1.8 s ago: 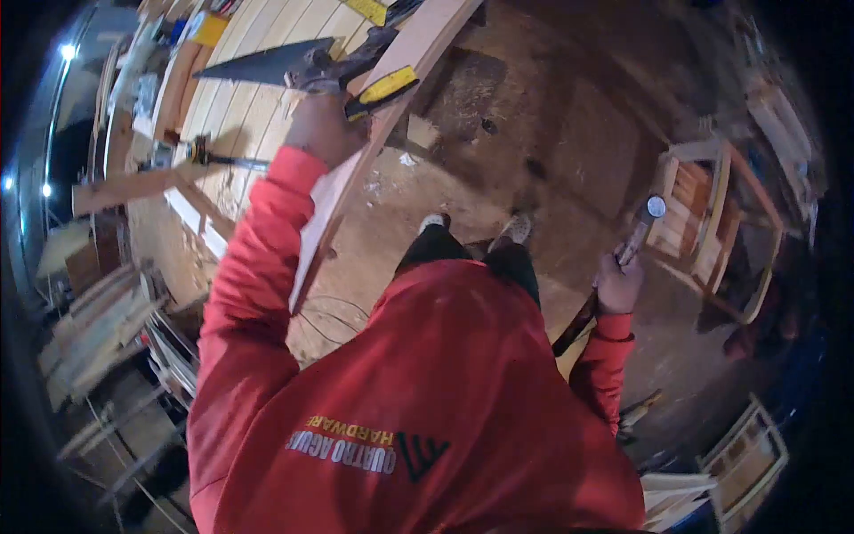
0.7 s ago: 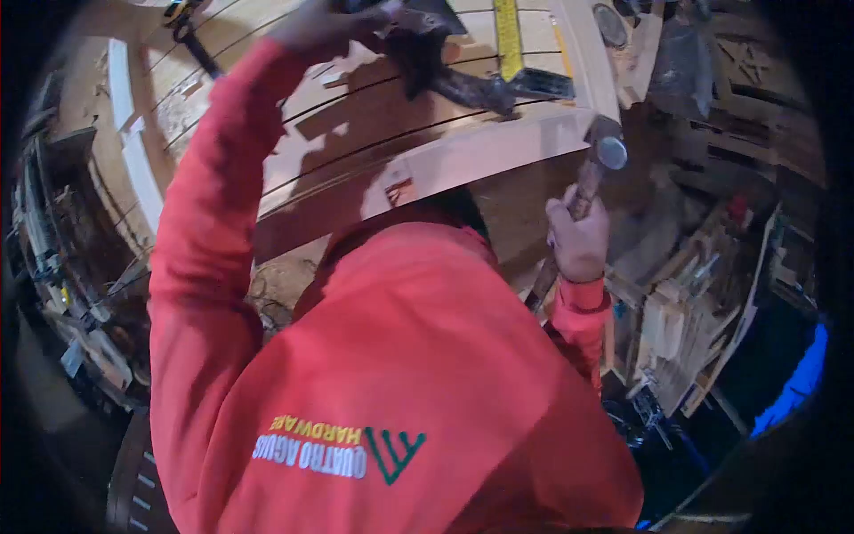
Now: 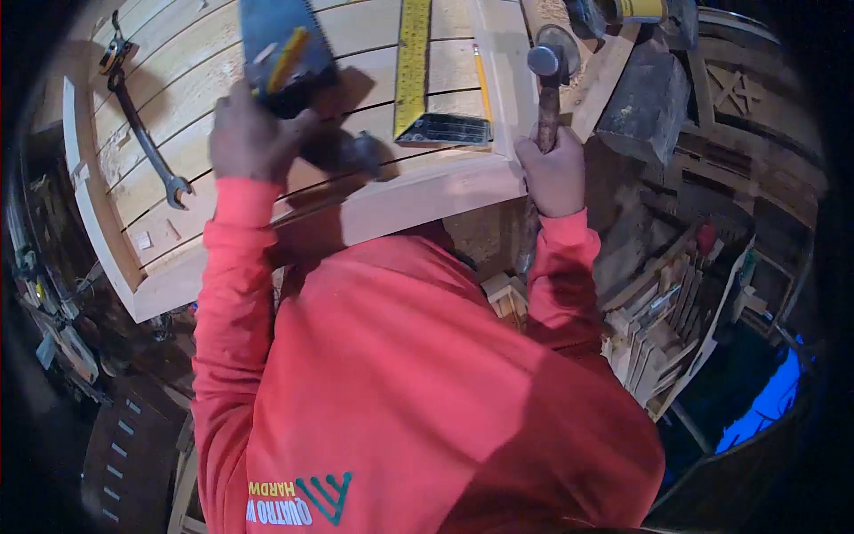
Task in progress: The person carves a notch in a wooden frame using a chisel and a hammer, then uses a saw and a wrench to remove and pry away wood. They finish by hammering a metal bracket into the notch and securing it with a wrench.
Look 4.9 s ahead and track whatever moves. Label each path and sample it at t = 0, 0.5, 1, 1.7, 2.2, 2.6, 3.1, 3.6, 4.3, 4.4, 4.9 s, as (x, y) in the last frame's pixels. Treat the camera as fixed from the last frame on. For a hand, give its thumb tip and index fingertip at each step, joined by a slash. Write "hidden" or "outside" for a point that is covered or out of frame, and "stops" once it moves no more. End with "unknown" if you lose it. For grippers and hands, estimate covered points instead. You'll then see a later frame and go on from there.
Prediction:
claw hammer with wooden handle: (547, 131) (552, 129) (509, 99) outside hidden hidden hidden (346, 56) (386, 53) (388, 55) (387, 47)
chisel with yellow and black handle: (278, 77) (178, 80) (214, 152) (239, 150) (234, 149) (245, 147) (232, 152) (87, 238) hidden hidden hidden
hand saw with dark handle: (291, 60) (203, 71) (193, 146) stops
left hand: (306, 113)/(253, 95) (203, 96)/(174, 91) (194, 86)/(198, 94) (231, 85)/(231, 98) (232, 83)/(230, 99) (247, 92)/(247, 101) (222, 87)/(235, 92) (59, 199)/(79, 183) (132, 266)/(131, 270) (131, 268)/(130, 271) (105, 263)/(107, 261)
right hand: (522, 141)/(530, 146) (527, 134)/(534, 140) (479, 115)/(490, 116) outside outside (307, 1)/outside (287, 14)/(286, 7) (370, 55)/(379, 33) (426, 78)/(429, 52) (426, 78)/(428, 51) (418, 75)/(422, 45)

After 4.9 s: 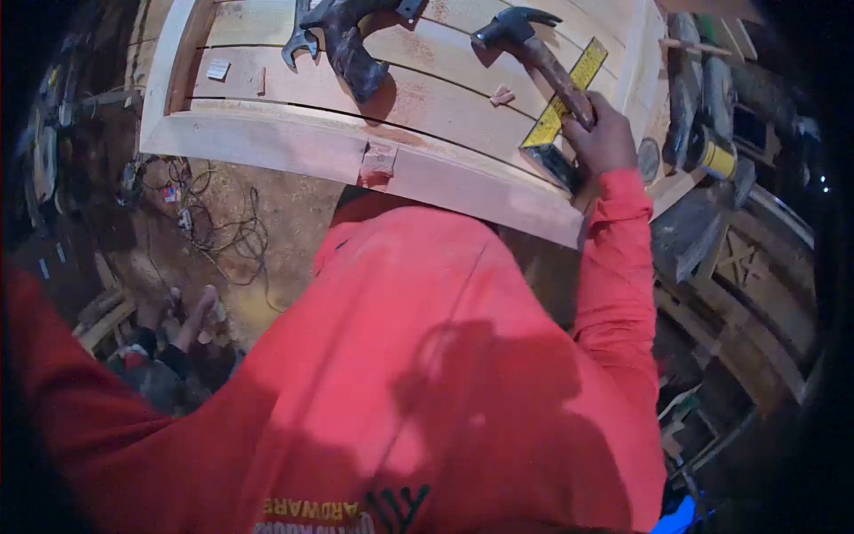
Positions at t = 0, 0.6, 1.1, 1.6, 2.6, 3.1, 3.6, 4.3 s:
claw hammer with wooden handle: (558, 80) (572, 58) (545, 68) (543, 67) outside outside outside (561, 32)
chisel with yellow and black handle: hidden outside (342, 149) (352, 15) (436, 47) (440, 43) (434, 52) (392, 62)
left hand: (188, 46)/(181, 51) (402, 24)/(386, 11) (341, 162)/(358, 119) outside/(376, 5) outside/(467, 20) outside/(471, 26) outside/(468, 21) outside
right hand: (567, 116)/(580, 98) (563, 78)/(572, 69) (542, 86)/(551, 75) (540, 87)/(545, 78) (552, 9)/outside (545, 3)/outside (555, 5)/(551, 2) (544, 59)/(547, 56)

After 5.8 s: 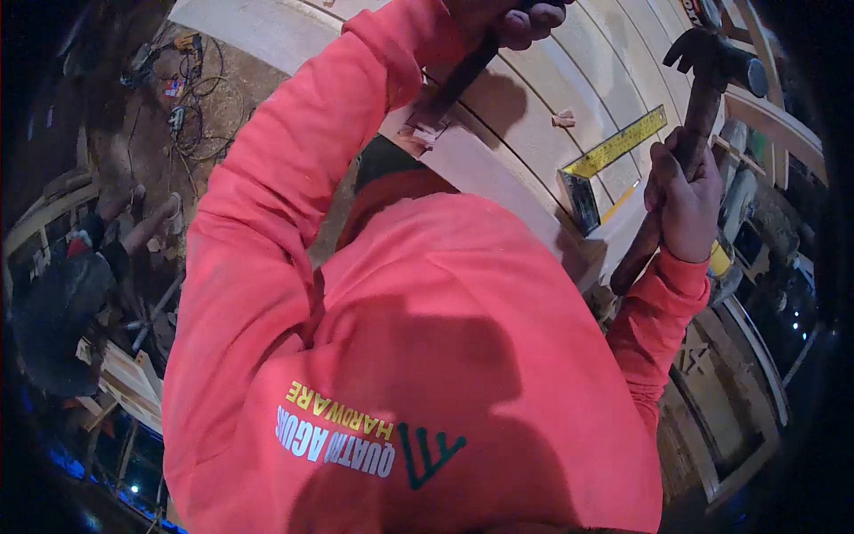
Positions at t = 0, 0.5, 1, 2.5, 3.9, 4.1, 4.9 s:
claw hammer with wooden handle: (694, 133) (724, 93) (651, 20) (716, 106) (706, 115) (671, 97) (736, 115)
chisel with yellow and black handle: (483, 53) (503, 30) (499, 29) (501, 70) (561, 35) (581, 51) (473, 52)
left hand: outside outside/(571, 5) outside/(556, 6) (613, 7)/(581, 15) (625, 47)/(582, 47) (640, 74)/(593, 61) (509, 97)/(517, 59)
right hand: (659, 147)/(663, 147) (727, 51)/(714, 34) (677, 34)/(667, 11) (702, 72)/(693, 71) (708, 71)/(699, 65) (668, 100)/(667, 87) (709, 108)/(708, 110)

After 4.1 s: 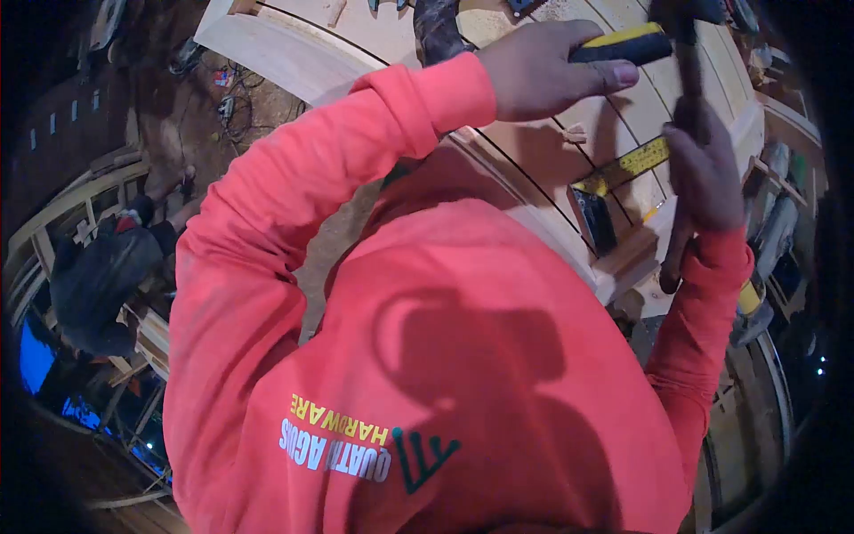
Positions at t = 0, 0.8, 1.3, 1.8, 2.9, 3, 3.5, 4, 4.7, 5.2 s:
claw hammer with wooden handle: (691, 107) (765, 131) (692, 161) (687, 188) (669, 223) (672, 212) (747, 141) (702, 68) (651, 76) (703, 173)
chisel with yellow and black handle: (574, 56) (434, 72) (362, 174) (369, 176) (465, 55) (470, 55) (481, 59) (483, 56) (487, 71) (411, 94)
left hand: (636, 79)/(595, 66) (470, 116)/(487, 73) (375, 202)/(396, 148) (384, 176)/(394, 149) outside outside outside/(567, 10) outside/(564, 15) outside/(588, 27) outside/(500, 6)
right hand: (687, 111)/(688, 95) (732, 120)/(733, 123) (654, 181)/(661, 178) (643, 206)/(651, 204) (626, 239)/(635, 237) (629, 230)/(638, 230) (752, 70)/(744, 83) (663, 17)/(671, 6) (628, 80)/(633, 82) (674, 183)/(676, 177)

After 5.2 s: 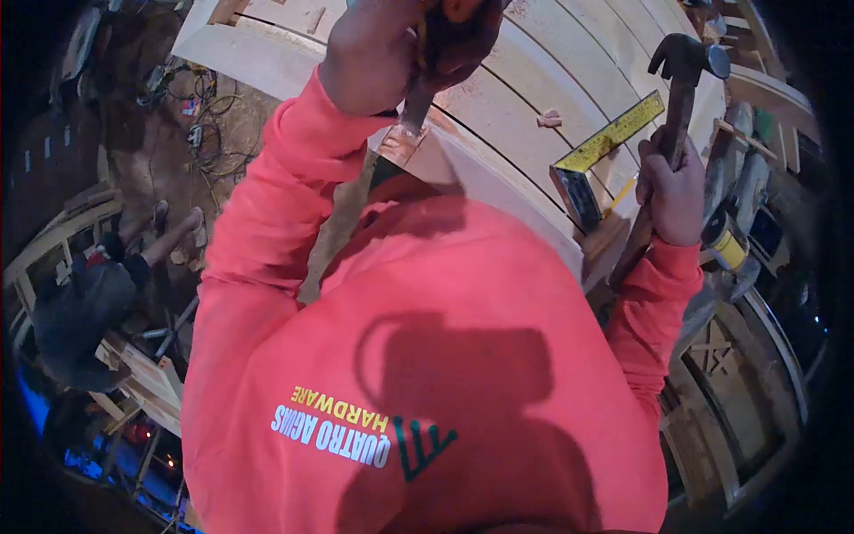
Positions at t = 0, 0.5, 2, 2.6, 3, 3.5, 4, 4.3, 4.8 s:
claw hammer with wooden handle: (673, 133) (680, 169) (709, 337) (514, 159) (661, 163) (669, 113) (673, 37) (649, 45) (649, 93)
chisel with yellow and black handle: (430, 67) (404, 101) (379, 157) outside (463, 36) (469, 57) (490, 33) (492, 41) (450, 21)
left hand: outside outside/(446, 31) (294, 232)/(413, 147) (363, 33)/(366, 12) outside outside/(539, 3) outside outside/(531, 11) outside
right hand: (648, 147)/(648, 142) (646, 180)/(653, 176) (694, 300)/(742, 284) (600, 205)/(611, 181) (631, 188)/(642, 171) (642, 126)/(648, 123) (653, 55)/outside (628, 55)/outside (625, 96)/(632, 71)

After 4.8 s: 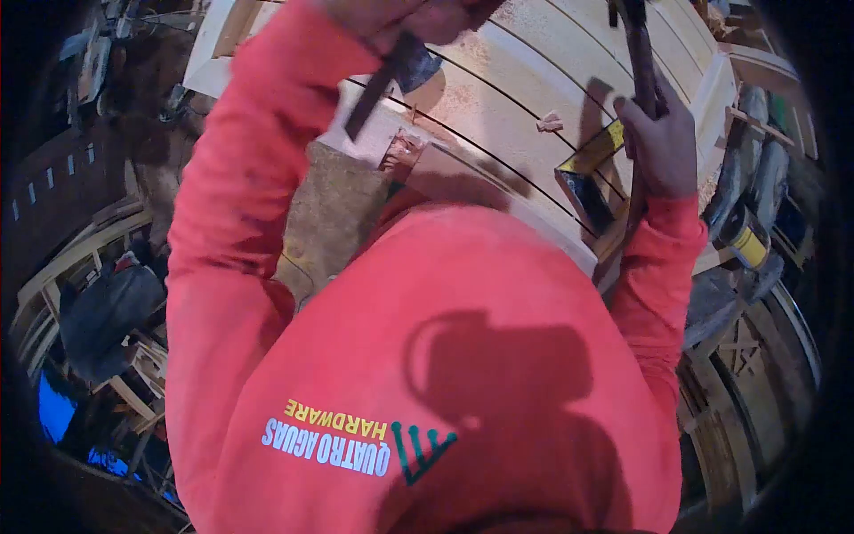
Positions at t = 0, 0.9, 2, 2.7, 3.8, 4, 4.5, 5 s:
claw hammer with wooden handle: (645, 87) (658, 232) (616, 396) (578, 372) (609, 316) (603, 279) (578, 209) (603, 169)
chisel with yellow and black handle: (404, 51) (531, 241) (473, 253) (472, 237) (456, 224) (392, 200) (260, 152) (298, 147)
left hand: outside (569, 301)/(598, 246) (493, 343)/(493, 248) (483, 328)/(497, 238) (504, 269)/(506, 214) (407, 225)/(404, 180) (231, 119)/(232, 101) (295, 107)/(271, 98)
right hand: (618, 94)/(626, 64) (609, 266)/(634, 240) (586, 367)/(615, 362) (547, 354)/(559, 352) (569, 305)/(575, 312) (576, 278)/(585, 274) (553, 233)/(562, 216) (565, 197)/(579, 188)

